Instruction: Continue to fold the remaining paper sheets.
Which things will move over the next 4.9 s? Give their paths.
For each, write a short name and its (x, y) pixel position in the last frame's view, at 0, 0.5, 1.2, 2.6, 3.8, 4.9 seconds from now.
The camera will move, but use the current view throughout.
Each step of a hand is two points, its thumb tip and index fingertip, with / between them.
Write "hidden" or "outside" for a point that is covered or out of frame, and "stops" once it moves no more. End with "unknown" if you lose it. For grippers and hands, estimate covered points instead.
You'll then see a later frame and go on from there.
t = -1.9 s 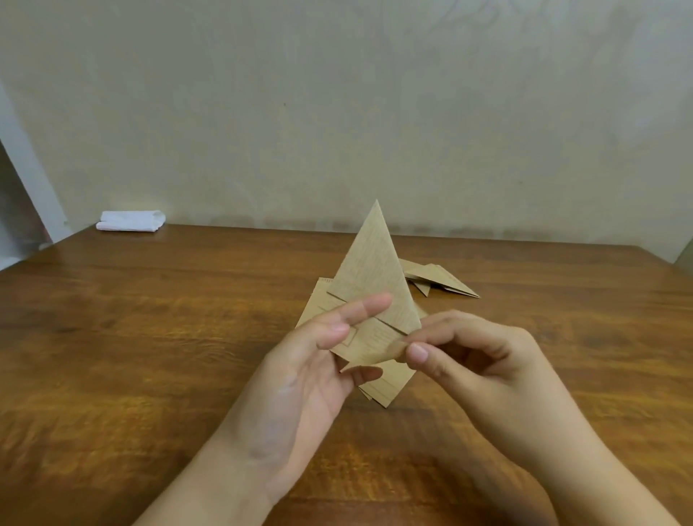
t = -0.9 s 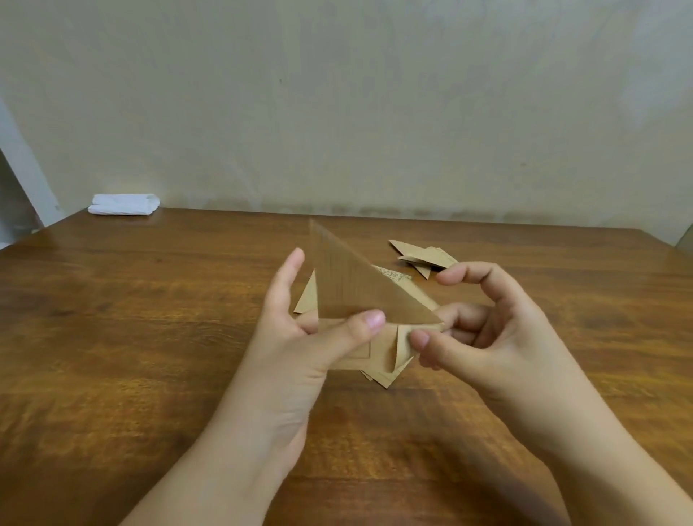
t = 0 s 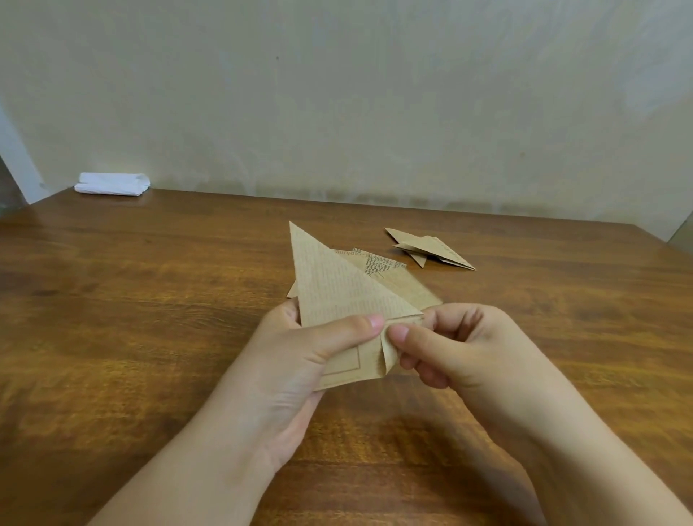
brown paper folded into a triangle: (341, 306) (337, 305) (340, 305) (364, 393) (361, 400) (365, 405)
left hand: (386, 331)/(370, 286) (386, 332)/(374, 293) (385, 334)/(370, 291) (379, 424)/(368, 441) (348, 445)/(373, 444) (349, 447)/(376, 427)
right hand: (393, 339)/(397, 372) (396, 331)/(395, 361) (403, 344)/(399, 365) (374, 448)/(358, 451) (391, 443)/(395, 451) (384, 445)/(393, 449)

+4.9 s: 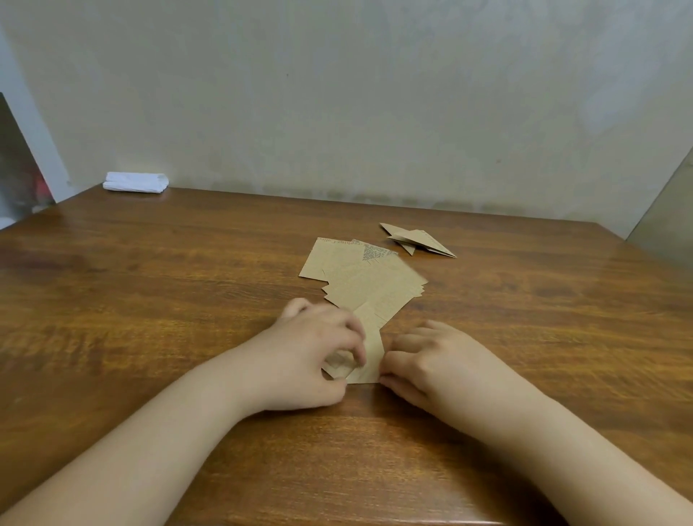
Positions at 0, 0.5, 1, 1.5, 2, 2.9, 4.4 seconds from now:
brown paper folded into a triangle: (366, 347) (370, 343) (376, 354) (370, 336) (369, 349) (373, 364) (397, 341)
left hand: (354, 376)/(374, 363) (361, 371)/(364, 368) (379, 351)/(385, 352) (380, 358)/(381, 364) (347, 351)/(364, 347) (344, 323)/(368, 333) (334, 332)/(349, 296)
right hand: (380, 371)/(387, 381) (401, 397)/(410, 403) (387, 366)/(392, 378) (370, 356)/(374, 365) (397, 370)/(409, 388) (431, 356)/(405, 363) (423, 338)/(431, 329)

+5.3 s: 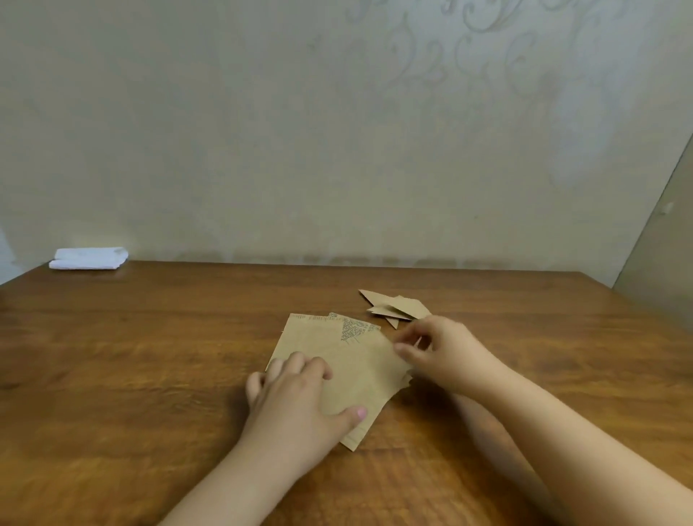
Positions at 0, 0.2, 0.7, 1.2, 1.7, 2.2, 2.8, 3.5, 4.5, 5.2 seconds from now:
brown printed paper sheet: (352, 376) (351, 382) (356, 400) (377, 388) (362, 418) (339, 517) (346, 496) (329, 461) (344, 432) (347, 430)
brown printed paper sheet: hidden hidden hidden (366, 351) (373, 379) (386, 455) stops
left hand: (367, 396)/(340, 367) (368, 417)/(353, 379) (357, 446)/(363, 387) (390, 437)/(379, 405) (343, 432)/(331, 444) outside (337, 486)/(317, 517) (334, 447)/(318, 407) (353, 408)/(356, 377) (352, 410)/(357, 380)
right hand: (393, 343)/(391, 338) (371, 383)/(395, 355) (395, 389)/(396, 388) (399, 375)/(401, 347) (390, 452)/(384, 438) outside (366, 473)/(394, 478) (354, 449)/(373, 450) (389, 398)/(378, 405) (410, 381)/(397, 384)

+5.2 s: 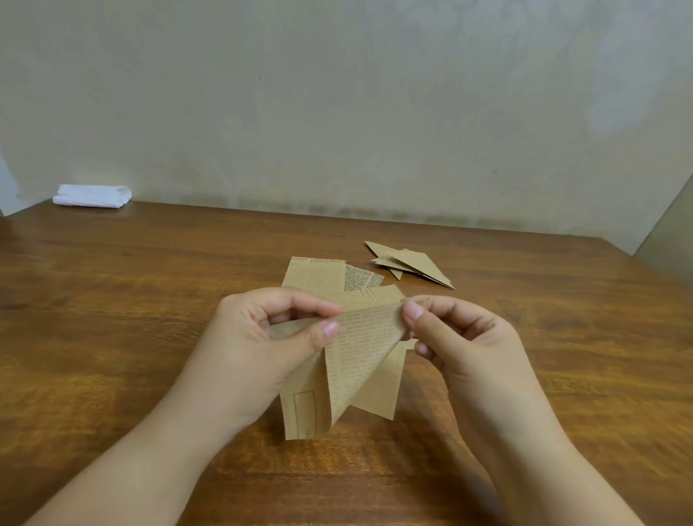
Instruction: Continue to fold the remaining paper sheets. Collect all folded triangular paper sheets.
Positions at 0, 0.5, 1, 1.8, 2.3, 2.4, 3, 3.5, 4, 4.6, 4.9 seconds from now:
brown printed paper sheet: (338, 358) (341, 358) (335, 359) (332, 360) (325, 363) (327, 366) (319, 408) (341, 432) (335, 429) stops
left hand: (343, 337)/(351, 308) (342, 337)/(352, 312) (336, 334)/(346, 308) (335, 336)/(339, 308) (331, 339)/(334, 314) (332, 340)/(337, 316) (339, 378)/(342, 362) (334, 403)/(331, 412) (328, 413)/(335, 427) (334, 423)/(332, 441) (341, 432)/(335, 435)
right hand: (407, 313)/(393, 318) (419, 304)/(402, 316) (404, 311)/(393, 328) (398, 327)/(396, 356) (403, 323)/(397, 340) (396, 324)/(397, 331) (357, 384)/(370, 397) (355, 424)/(361, 429) (350, 419)/(367, 420) (338, 473)/(327, 465) (331, 458)/(345, 482)

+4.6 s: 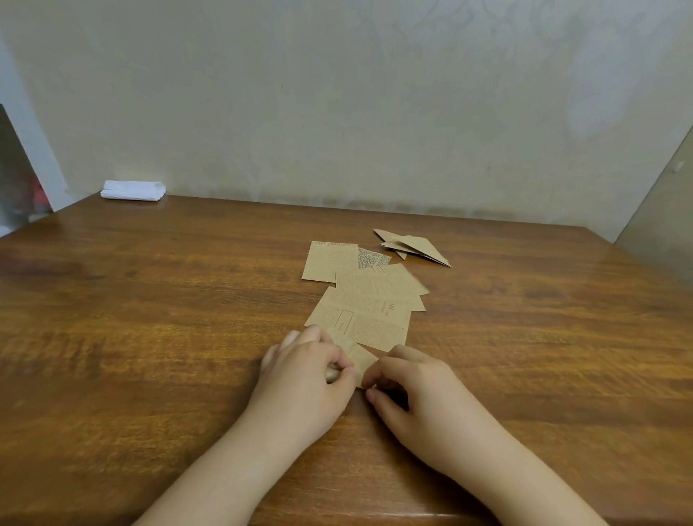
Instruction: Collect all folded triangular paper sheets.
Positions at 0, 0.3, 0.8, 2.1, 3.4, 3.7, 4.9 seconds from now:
brown printed paper sheet: (357, 362) (357, 360) (358, 364) (339, 363) (346, 366) (348, 366) (352, 326)
left hand: (358, 354)/(357, 367) (364, 360)/(359, 364) (365, 368)/(359, 363) (329, 364)/(345, 359) (320, 365)/(336, 361) (319, 366)/(336, 360) (363, 284)/(364, 291)
right hand: (364, 385)/(355, 381) (358, 376)/(369, 392) (372, 370)/(389, 392) (356, 369)/(359, 375) (408, 373)/(423, 395) (417, 376)/(426, 395) (372, 284)/(352, 234)

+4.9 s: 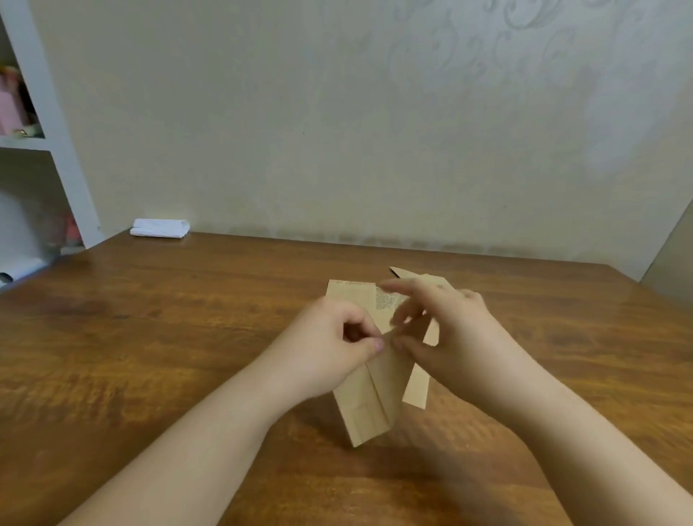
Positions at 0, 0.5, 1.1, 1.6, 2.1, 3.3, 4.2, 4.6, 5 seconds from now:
brown printed paper sheet: (374, 380) (398, 383) (389, 350) (397, 335) (392, 317) (397, 337) (387, 409) (387, 443) (390, 445)
left hand: (385, 335)/(386, 342) (376, 362)/(379, 364) (357, 352)/(359, 342) (389, 372)/(401, 327) (401, 356)/(397, 324) (379, 350)/(384, 345) (353, 361)/(354, 347) (386, 437)/(394, 408) (385, 442)/(391, 402)
right hand: (394, 335)/(374, 284) (406, 344)/(399, 348) (406, 377)/(406, 339) (427, 363)/(421, 336) (426, 351)/(419, 333) (407, 346)/(407, 346) (397, 413)/(402, 419) (392, 431)/(415, 437) (406, 415)/(446, 443)

